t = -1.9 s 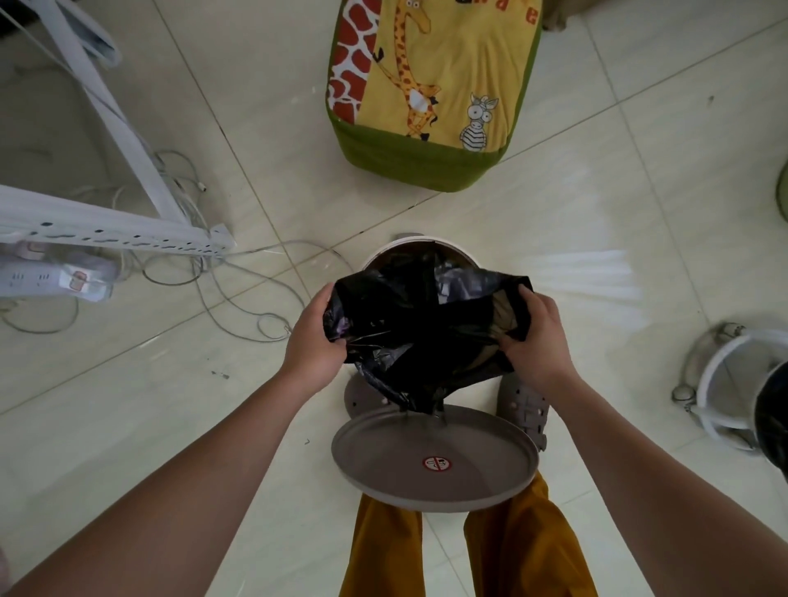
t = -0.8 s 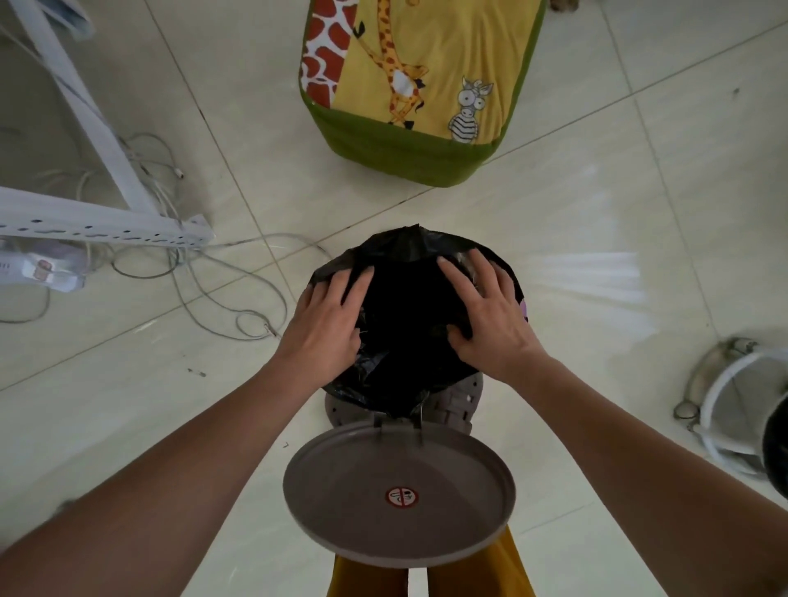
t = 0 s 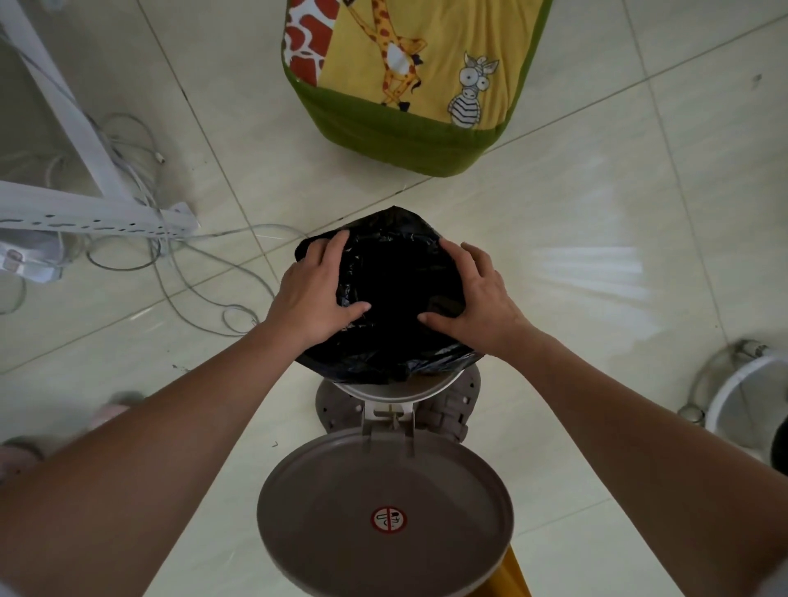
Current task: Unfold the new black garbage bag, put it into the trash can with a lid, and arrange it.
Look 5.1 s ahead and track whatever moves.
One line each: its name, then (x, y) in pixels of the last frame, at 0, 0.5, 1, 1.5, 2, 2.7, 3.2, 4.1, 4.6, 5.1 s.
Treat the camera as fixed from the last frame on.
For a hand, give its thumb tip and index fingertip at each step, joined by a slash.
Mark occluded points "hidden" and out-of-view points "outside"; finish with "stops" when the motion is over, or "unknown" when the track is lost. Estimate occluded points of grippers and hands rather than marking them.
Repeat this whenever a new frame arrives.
new black garbage bag: (392, 295) (394, 301) (394, 318) stops
left hand: (370, 302)/(343, 225) (349, 286)/(316, 252) (361, 399)/(329, 301) (342, 393)/(317, 291) (307, 324)/(300, 287) (361, 323)/(352, 303) (334, 352)/(333, 361) (355, 332)/(355, 258) (336, 284)/(310, 251) (330, 340)/(313, 303)
right hand: (420, 314)/(443, 236) (427, 319)/(470, 251) (447, 385)/(489, 309) (447, 384)/(487, 300) (495, 326)/(484, 306) (436, 321)/(451, 281) (458, 329)/(456, 321) (436, 320)/(450, 247) (440, 305)/(473, 245) (429, 344)/(478, 292)

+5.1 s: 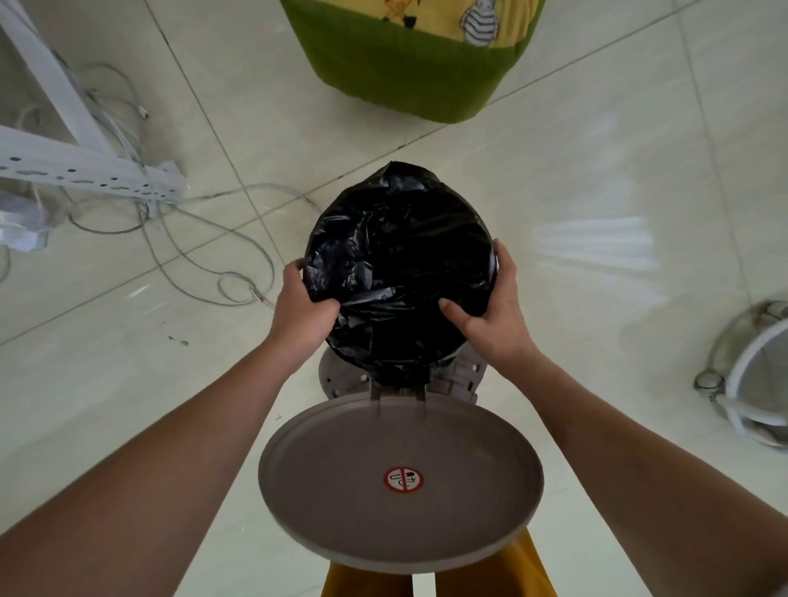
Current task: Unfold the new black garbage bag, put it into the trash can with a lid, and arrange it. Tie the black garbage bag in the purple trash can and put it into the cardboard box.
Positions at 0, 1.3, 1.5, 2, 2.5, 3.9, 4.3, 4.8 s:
new black garbage bag: (398, 273) (375, 240) (375, 240) (375, 240) (375, 240) hidden hidden hidden
left hand: (332, 299)/(312, 260) (737, 451)/(747, 266) outside outside outside outside outside outside
right hand: (440, 300)/(493, 244) (780, 521)/outside outside outside outside outside outside outside

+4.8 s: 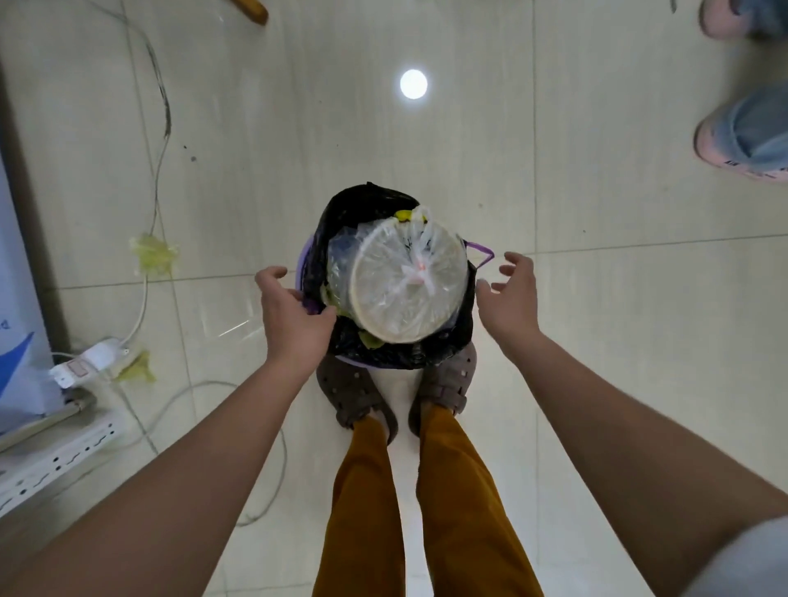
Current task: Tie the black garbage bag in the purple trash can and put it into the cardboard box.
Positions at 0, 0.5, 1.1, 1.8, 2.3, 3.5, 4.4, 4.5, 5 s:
full black garbage bag with purple drawstring: (390, 277) (387, 283) (390, 274) (381, 266) (387, 268) (392, 285) (413, 273) (416, 267) (419, 268)
left hand: (332, 303)/(290, 270) (322, 324)/(329, 327) (321, 302)/(318, 313) (292, 308)/(288, 308) (339, 337)/(340, 332) (315, 281)/(319, 303) (319, 266)/(334, 293) (327, 252)/(338, 280) (342, 249)/(362, 251)
right hand: (480, 278)/(507, 255) (489, 276)/(476, 274) (474, 295)/(490, 286) (475, 332)/(469, 326) (443, 333)/(449, 323) (488, 265)/(480, 283) (517, 279)/(505, 294) (517, 263)/(503, 275) (493, 273)/(491, 251)

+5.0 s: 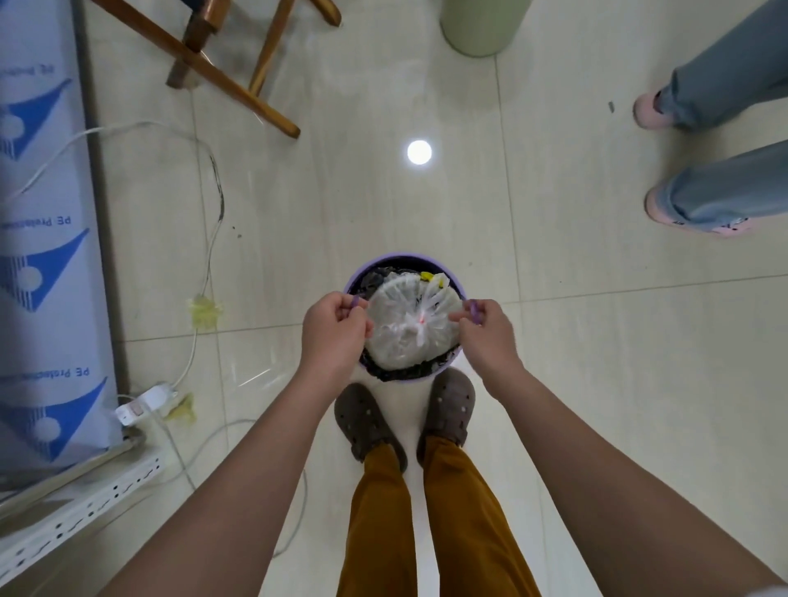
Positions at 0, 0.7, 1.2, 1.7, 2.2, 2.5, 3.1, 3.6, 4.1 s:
full black garbage bag with purple drawstring: (408, 320) (399, 324) (380, 334) (384, 334) (364, 335) (351, 339) (337, 329) (336, 323) (342, 323)
purple trash can: (405, 318) (405, 318) (405, 318) (405, 318) (358, 326) (342, 330) (328, 321) (334, 320) (339, 321)
left hand: (354, 309)/(367, 311) (354, 309)/(366, 303) (323, 306)/(313, 306) (353, 307)/(358, 304) (343, 295)/(348, 298) (322, 297)/(334, 287) (351, 335)/(368, 323) (348, 355)/(378, 332) (349, 349)/(383, 327)
right hand: (461, 322)/(460, 306) (398, 352)/(384, 301) (399, 357)/(378, 316) (396, 367)/(381, 329) (372, 372)/(361, 324) (355, 374)/(342, 333) (406, 337)/(422, 318) (419, 326)/(413, 324) (436, 318)/(427, 318)

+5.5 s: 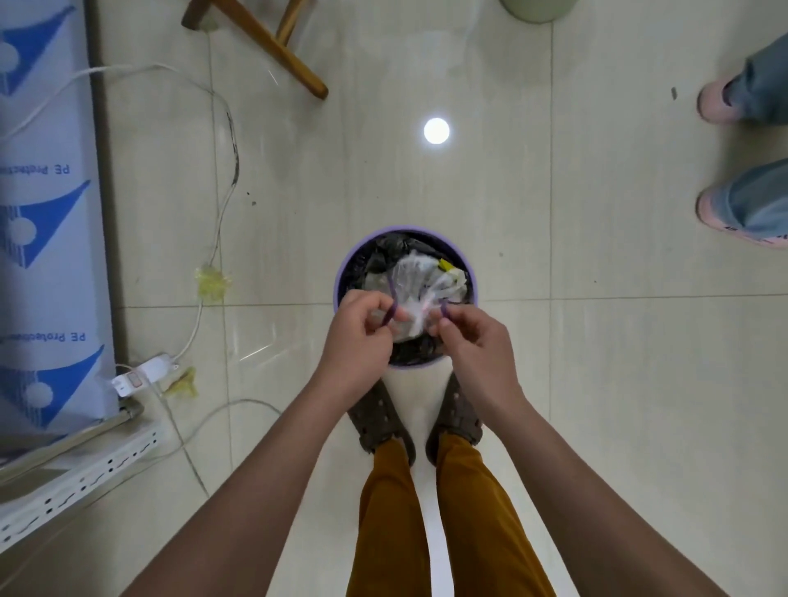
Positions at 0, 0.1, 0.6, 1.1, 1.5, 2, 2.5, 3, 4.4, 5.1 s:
full black garbage bag with purple drawstring: (408, 298) (411, 303) (430, 277) (429, 272) (430, 273) (433, 272) (431, 276) (429, 275) (433, 278) (440, 280)
purple trash can: (406, 297) (408, 299) (431, 266) (435, 265) (457, 274) stops
left hand: (385, 326)/(406, 313) (376, 319)/(398, 300) (392, 291)/(419, 278) (461, 291)/(479, 269) (464, 263)/(472, 276) (456, 254)/(459, 273) (440, 272)/(453, 269) (448, 260)/(442, 273) (461, 280)/(454, 272) (460, 283)/(460, 280)
right hand: (440, 319)/(428, 309) (473, 304)/(459, 298) (497, 270)/(482, 265) (465, 283)/(452, 280) (487, 265)/(468, 243) (484, 264)/(484, 264) (462, 298)/(452, 292) (450, 247)/(438, 281) (481, 272)/(478, 285) (477, 284)/(468, 278)

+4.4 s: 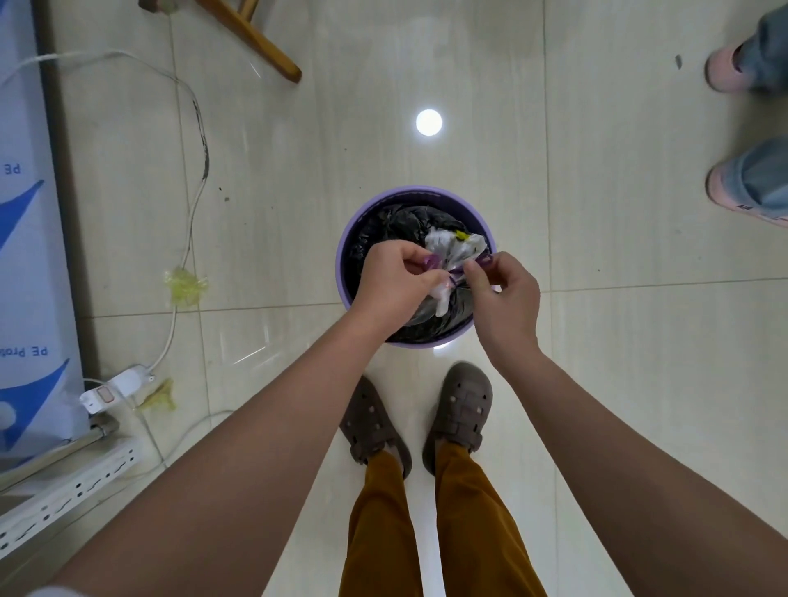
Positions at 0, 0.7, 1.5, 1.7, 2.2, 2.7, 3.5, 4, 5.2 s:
full black garbage bag with purple drawstring: (416, 271) (424, 273) (428, 272) (429, 272) (429, 272) (428, 272) (427, 273) (430, 279) hidden
left hand: (447, 272)/(439, 263) (447, 275)/(447, 271) (443, 280)/(447, 261) (441, 279)/(448, 263) (433, 281)/(443, 269) (439, 278)/(440, 271) (408, 305)/(393, 255) (425, 307)/(378, 249) unknown
right hand: (471, 262)/(468, 276) (467, 276)/(456, 269) (455, 276)/(451, 263) (454, 276)/(448, 262) (460, 284)/(455, 258) (461, 286)/(461, 266) (440, 295)/(456, 269) (465, 289)/(465, 286) unknown

